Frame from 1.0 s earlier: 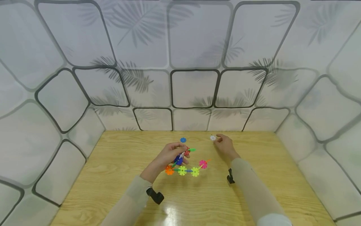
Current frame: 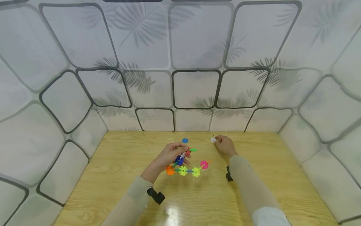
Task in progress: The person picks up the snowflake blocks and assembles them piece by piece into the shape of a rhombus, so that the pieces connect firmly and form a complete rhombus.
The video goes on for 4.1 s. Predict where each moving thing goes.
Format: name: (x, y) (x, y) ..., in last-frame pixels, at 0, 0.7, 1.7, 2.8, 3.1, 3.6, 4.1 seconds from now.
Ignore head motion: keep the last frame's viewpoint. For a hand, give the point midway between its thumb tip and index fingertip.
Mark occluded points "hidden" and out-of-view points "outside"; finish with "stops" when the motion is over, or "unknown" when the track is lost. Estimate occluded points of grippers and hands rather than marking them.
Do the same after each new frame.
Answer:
white snowflake block: (213, 140) (213, 141) (204, 142) (198, 144) stops
right hand: (215, 140) (216, 141) (205, 140) (199, 142) stops

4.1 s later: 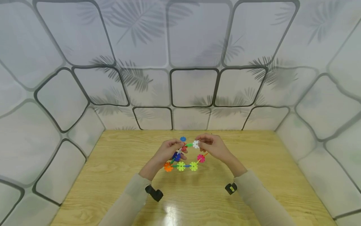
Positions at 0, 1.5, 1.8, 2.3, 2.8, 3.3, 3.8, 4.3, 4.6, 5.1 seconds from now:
multicolored snowflake block assembly: (185, 159) (187, 163) (187, 165) (187, 165) (186, 166) (181, 167) (178, 169) (175, 172) stops
white snowflake block: (196, 144) (192, 147) (191, 149) (190, 150) (189, 151) (183, 151) (179, 153) (176, 155) stops
left hand: (185, 145) (187, 148) (189, 148) (190, 150) (189, 150) (183, 150) (178, 152) (175, 154) stops
right hand: (197, 142) (193, 144) (193, 146) (192, 148) (191, 148) (192, 142) (185, 146) (183, 151) (182, 153) (181, 155)

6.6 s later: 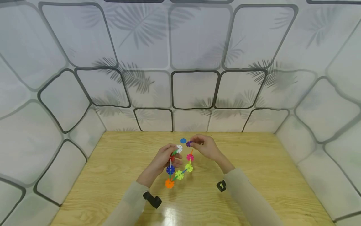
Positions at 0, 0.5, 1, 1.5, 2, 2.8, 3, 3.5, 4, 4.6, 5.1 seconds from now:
purple snowflake block: (189, 144) (186, 146) (185, 146) (185, 146) (186, 144) (186, 144) (186, 145) (184, 149) stops

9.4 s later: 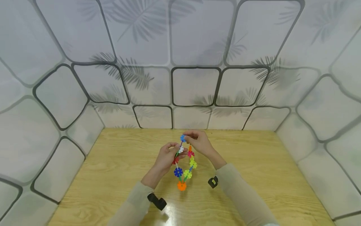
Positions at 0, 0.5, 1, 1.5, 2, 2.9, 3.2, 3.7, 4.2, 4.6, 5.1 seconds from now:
multicolored snowflake block assembly: (184, 164) (184, 165) (185, 163) (186, 161) (186, 160) (185, 160) (185, 161) (186, 160) (188, 159) stops
light blue snowflake block: (183, 138) (184, 139) (185, 137) (185, 135) (184, 135) (183, 136) (184, 137) (186, 137) (186, 136) (187, 136) (191, 138)
left hand: (180, 145) (181, 146) (182, 144) (181, 142) (181, 142) (180, 142) (181, 139) (182, 139) (183, 138) (183, 139) (186, 141)
right hand: (184, 136) (184, 137) (187, 133) (192, 142) (189, 142) (186, 141) (187, 139) (188, 137) (189, 136) (190, 136) (193, 139)

